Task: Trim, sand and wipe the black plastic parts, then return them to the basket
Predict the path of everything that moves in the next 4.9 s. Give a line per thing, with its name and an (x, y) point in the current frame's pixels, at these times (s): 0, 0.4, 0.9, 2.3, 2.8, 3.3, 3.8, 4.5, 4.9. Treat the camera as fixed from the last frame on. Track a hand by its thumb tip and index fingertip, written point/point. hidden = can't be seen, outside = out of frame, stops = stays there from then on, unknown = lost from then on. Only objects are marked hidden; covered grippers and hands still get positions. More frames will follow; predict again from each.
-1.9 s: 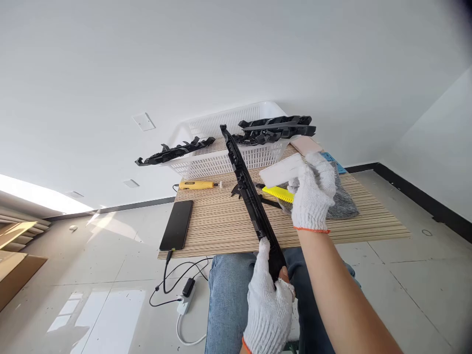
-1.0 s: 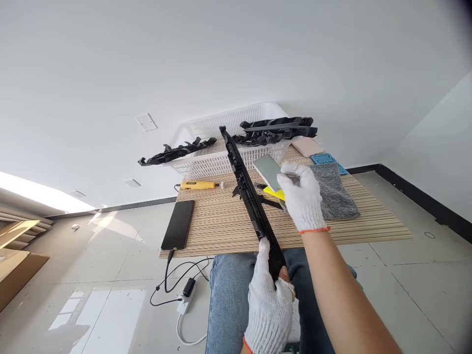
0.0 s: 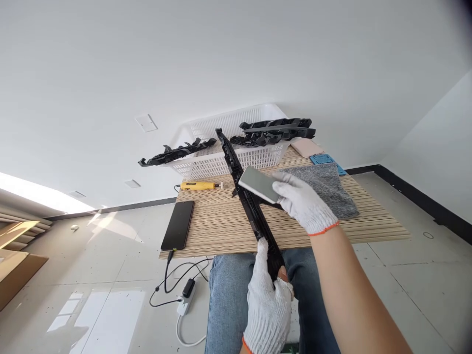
long black plastic part: (249, 203) (247, 202) (246, 204) (226, 187) (223, 187) (220, 181) (224, 182) (230, 183) (231, 186)
gray and white sanding sponge: (260, 185) (275, 179) (264, 195) (254, 195) (242, 206) (243, 198) (244, 204) (257, 196) (258, 196)
left hand: (278, 272)/(262, 242) (280, 272)/(262, 241) (280, 273)/(263, 241) (248, 241)/(229, 228) stops
right hand: (271, 181)/(274, 175) (279, 180)/(281, 174) (277, 184)/(277, 179) (249, 197)/(248, 184) (243, 192)/(241, 189) (243, 196)/(240, 191) (243, 199)/(242, 196) (253, 186)/(253, 187) (253, 186)/(254, 186)

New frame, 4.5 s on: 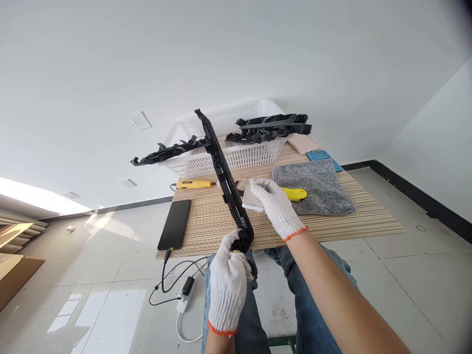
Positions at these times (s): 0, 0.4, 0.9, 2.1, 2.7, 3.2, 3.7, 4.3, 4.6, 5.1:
gray and white sanding sponge: (254, 195) (255, 194) (255, 190) (245, 206) (247, 204) (246, 209) (248, 207) (242, 204) (245, 208) (249, 212)
left hand: (242, 253)/(240, 235) (246, 241)/(242, 247) (251, 253)/(251, 248) (250, 243)/(251, 249) (249, 244)/(251, 250) (251, 244)/(251, 248) (250, 247)/(251, 250) stops
right hand: (250, 185)/(250, 185) (249, 184)/(252, 184) (248, 191)/(248, 189) (243, 205)/(243, 203) (240, 201)/(242, 198) (238, 208)/(242, 208) (238, 205)/(247, 206) (234, 197)/(242, 204) (235, 194)/(247, 205) (238, 195)/(250, 205)

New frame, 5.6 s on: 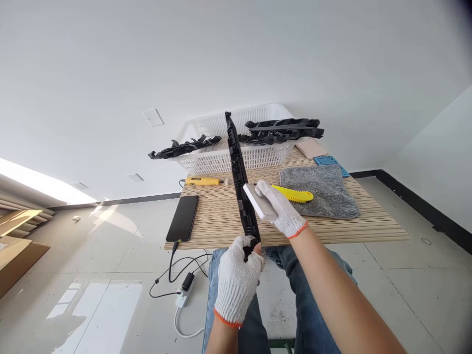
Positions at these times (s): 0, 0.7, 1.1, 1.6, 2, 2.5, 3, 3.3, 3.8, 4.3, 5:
gray and white sanding sponge: (259, 201) (258, 205) (262, 205) (260, 203) (262, 203) (301, 186) (301, 186) (301, 186) (301, 186) (301, 186) (274, 180)
right hand: (256, 181)/(262, 196) (251, 189)/(262, 200) (253, 188)/(264, 199) (255, 186)/(262, 198) (257, 187)/(261, 199) (257, 192)/(254, 185) (249, 194)/(247, 189) (245, 197)/(244, 191) (243, 198)/(243, 195) (244, 196)/(242, 195) (278, 191)/(281, 176)

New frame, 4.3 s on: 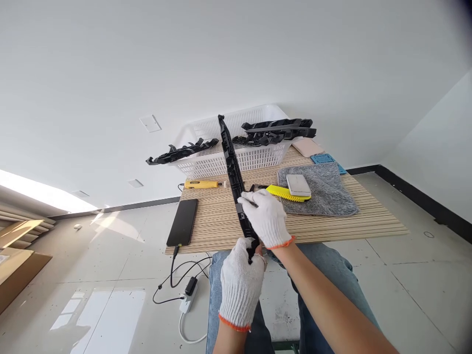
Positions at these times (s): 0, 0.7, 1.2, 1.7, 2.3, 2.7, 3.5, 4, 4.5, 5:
long black plastic part: (237, 184) (241, 182) (235, 184) (227, 187) (231, 186) (233, 186) (237, 182) (235, 183) stops
gray and white sanding sponge: (298, 185) (271, 181) (264, 194) (267, 214) (250, 204) (251, 206) (249, 204) (248, 203) (252, 205) (250, 201)
left hand: (255, 251)/(257, 250) (253, 243)/(257, 246) (250, 239)/(255, 249) (244, 235)/(246, 255) (248, 238)/(249, 255) (249, 242)/(255, 258) (253, 246)/(260, 254) (250, 240)/(255, 244) stops
right hand: (243, 198)/(241, 197) (275, 191)/(278, 176) (274, 203)/(271, 197) (275, 208)/(277, 208) (248, 203)/(253, 179) (251, 211)/(254, 177) (244, 188)/(249, 176) (247, 186)/(244, 184) (254, 189)/(252, 188) (250, 184)/(248, 185)

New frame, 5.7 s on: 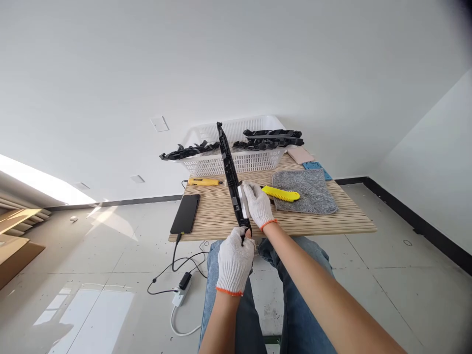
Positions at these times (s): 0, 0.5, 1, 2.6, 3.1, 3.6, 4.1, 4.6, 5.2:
long black plastic part: (232, 181) (235, 181) (243, 182) (240, 181) (242, 183) (232, 185) (240, 184) (239, 183) (236, 183)
gray and white sanding sponge: (246, 201) (247, 194) (251, 189) (260, 234) (253, 221) (247, 210) (255, 208) (259, 212) (263, 209)
left hand: (246, 234)/(248, 237) (251, 239)/(251, 237) (251, 238)/(251, 238) (249, 240)/(248, 243) (249, 237)/(250, 244) (249, 241)/(248, 247) (253, 244)/(249, 249) (253, 246)/(249, 239) (242, 240)/(234, 224)
right hand: (246, 185)/(243, 185) (247, 178)/(243, 180) (249, 174)/(246, 179) (249, 223)/(250, 229) unknown

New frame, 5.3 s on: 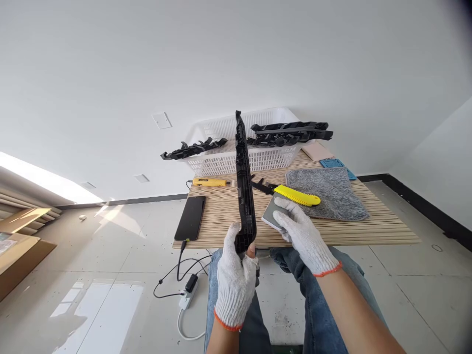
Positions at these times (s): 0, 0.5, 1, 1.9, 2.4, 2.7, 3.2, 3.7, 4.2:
gray and white sanding sponge: (277, 213) (274, 211) (275, 209) (261, 202) (267, 199) (276, 198) (261, 209) (265, 197) (268, 193)
left hand: (247, 245)/(236, 226) (249, 251)/(242, 228) (249, 257)/(244, 231) (254, 261)/(254, 252) (254, 253)/(255, 249) (254, 250)/(253, 247) stops
right hand: (273, 212)/(273, 203) (270, 209)/(281, 196) (268, 214)/(274, 203) (258, 206)/(264, 216) (264, 203)/(264, 209) (285, 206)/(278, 198) (263, 201)/(265, 204) (265, 196)/(269, 194) (265, 197)/(266, 192)

